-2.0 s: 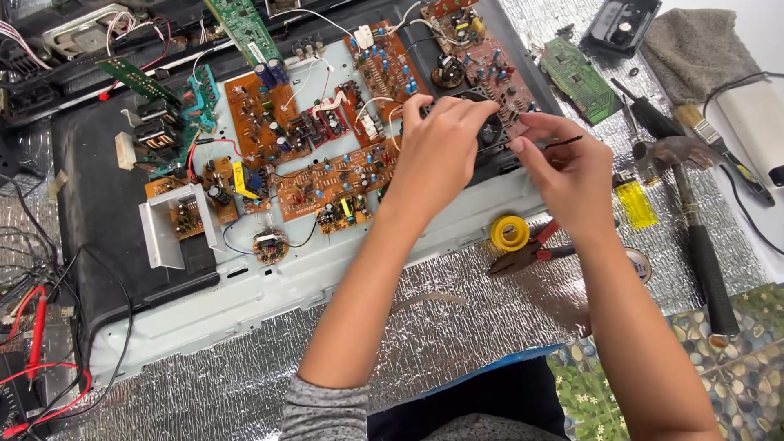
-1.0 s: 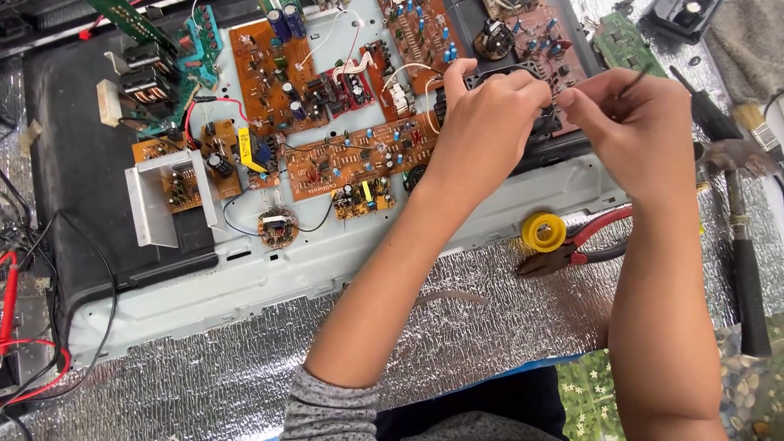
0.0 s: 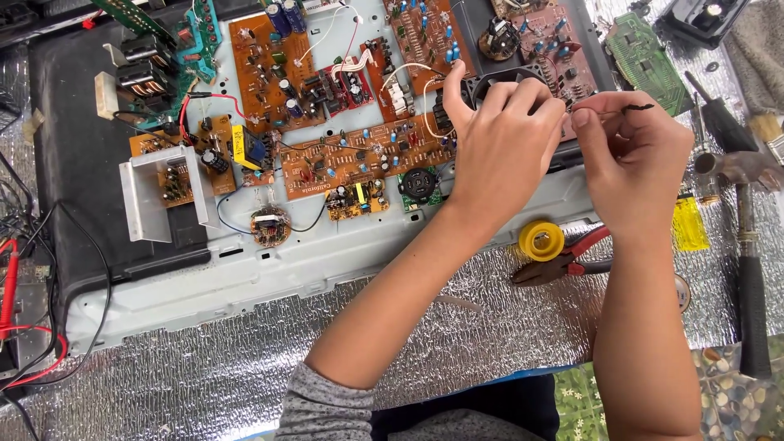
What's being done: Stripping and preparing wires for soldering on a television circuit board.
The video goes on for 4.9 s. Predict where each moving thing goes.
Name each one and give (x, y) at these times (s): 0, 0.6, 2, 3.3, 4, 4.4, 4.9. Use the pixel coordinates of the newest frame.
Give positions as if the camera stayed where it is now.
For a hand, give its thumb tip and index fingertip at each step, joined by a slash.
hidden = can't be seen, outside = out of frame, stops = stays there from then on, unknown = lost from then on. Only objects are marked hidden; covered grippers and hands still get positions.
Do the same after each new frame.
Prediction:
left hand: (555, 114)/(551, 122) (560, 115)/(547, 122) (513, 111)/(550, 103) (522, 119)/(537, 133) (529, 113)/(543, 128) (535, 111)/(547, 122) (531, 110)/(543, 128)
right hand: (583, 108)/(578, 114) (579, 104)/(581, 118) (573, 99)/(573, 111) (564, 115)/(568, 126) (569, 110)/(571, 121) (575, 109)/(571, 121) (576, 109)/(571, 119)

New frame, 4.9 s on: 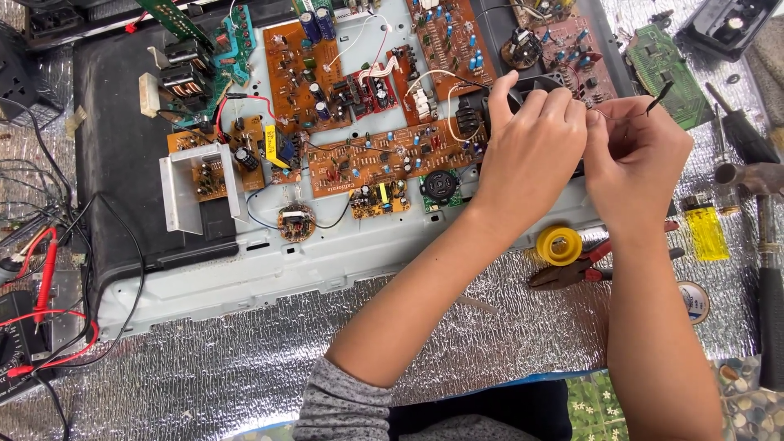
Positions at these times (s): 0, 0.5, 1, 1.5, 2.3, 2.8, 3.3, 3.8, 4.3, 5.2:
thin wire with black sleeve: (650, 107) (651, 106) (650, 104) (652, 106) (656, 104) (622, 102) (621, 99) (624, 95) (601, 93) (644, 93)
left hand: (553, 116)/(564, 133) (558, 120)/(568, 130) (559, 120)/(567, 127) (557, 120)/(566, 129) (531, 125)/(558, 125) (563, 142)/(550, 143) (543, 126)/(540, 149) (548, 119)/(547, 139) (551, 126)/(548, 143) (570, 114)/(568, 129)
right hand: (597, 116)/(591, 126) (594, 115)/(590, 124) (594, 114)/(590, 126) (596, 113)/(591, 127) (595, 110)/(595, 123) (585, 114)/(584, 121) (586, 111)/(587, 124) (587, 112)/(585, 122) (603, 109)/(586, 116) (630, 95)/(597, 115)

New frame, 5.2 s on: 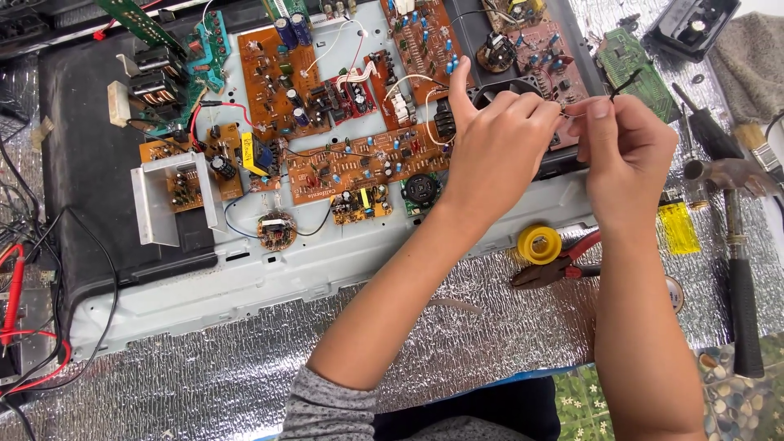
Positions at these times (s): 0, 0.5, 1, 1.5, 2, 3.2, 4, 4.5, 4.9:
thin wire with black sleeve: (612, 94) (612, 98) (604, 114) (606, 114) (600, 120) (601, 110) (608, 118) (614, 126) (606, 128)
left hand: (544, 116)/(542, 130) (548, 117)/(543, 131) (552, 115)/(547, 123) (552, 116)/(563, 121) (555, 116)/(569, 126) (566, 110)/(573, 128) (559, 116)/(577, 128) (554, 120)/(569, 126) (561, 119)/(566, 125)
right hand: (599, 97)/(570, 116) (616, 99)/(615, 114) (601, 117)/(606, 138) (602, 115)/(605, 139) (617, 111)/(600, 126) (600, 111)/(597, 130) (597, 123)/(601, 144) (604, 132)/(611, 149) (595, 136)/(605, 158)

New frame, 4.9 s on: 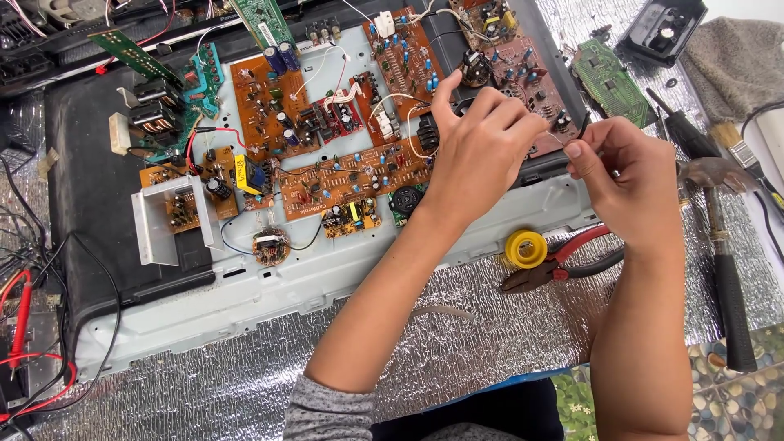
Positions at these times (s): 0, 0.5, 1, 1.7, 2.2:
left hand: (534, 129)/(540, 134) (533, 129)/(546, 138) (531, 150)/(530, 134) (536, 131)/(533, 135) (511, 112)/(533, 79)
right hand: (570, 143)/(581, 163) (571, 139)/(580, 157) (574, 137)/(579, 157) (583, 130)/(589, 145) (581, 129)/(587, 145)

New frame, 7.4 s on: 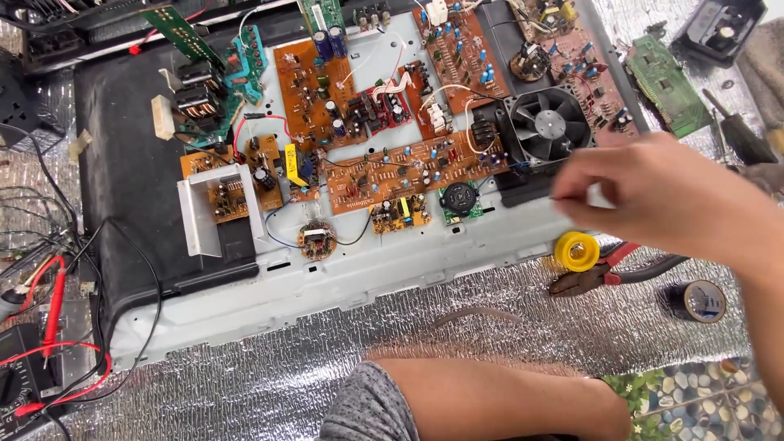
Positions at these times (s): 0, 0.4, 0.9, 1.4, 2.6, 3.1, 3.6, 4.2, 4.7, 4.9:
thin wire with black sleeve: (619, 137) (631, 134) (643, 131) (583, 174) (583, 174) (583, 174) (583, 174) (583, 174) (583, 174) (599, 168)
left hand: outside (486, 395)/(486, 397) (562, 408)/(558, 409) (567, 427)/(568, 428) (553, 420)/(542, 413) unknown
right hand: (567, 204)/(566, 211) (514, 59)/(519, 60) (654, 117)/(665, 115) (733, 256)/(683, 292) (554, 328)/(546, 330) (646, 334)/(624, 328) (674, 303)/(682, 256) (669, 290)/(688, 263) (608, 231)/(643, 199) (605, 175)/(605, 188)

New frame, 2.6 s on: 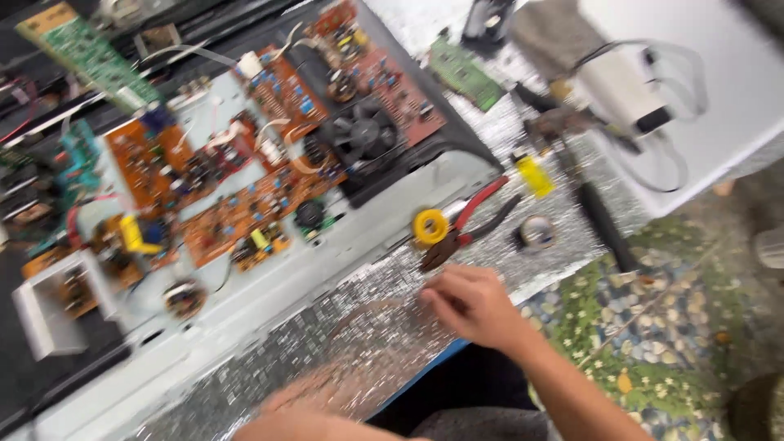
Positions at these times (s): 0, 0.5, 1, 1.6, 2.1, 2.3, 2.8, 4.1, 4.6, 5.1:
thin wire with black sleeve: (410, 159) (410, 159) (410, 159) (410, 159) (410, 159) (419, 150) (431, 129) (426, 132) (427, 142) (427, 142)
right hand: (424, 292)/(422, 296) (485, 268)/(473, 270) (513, 237)/(508, 198) (505, 228)/(512, 203) (430, 197)/(443, 164) (417, 154)/(423, 164) (426, 130)/(430, 132) (434, 132)/(430, 133) (624, 72)/(613, 70) (467, 99)/(486, 73)

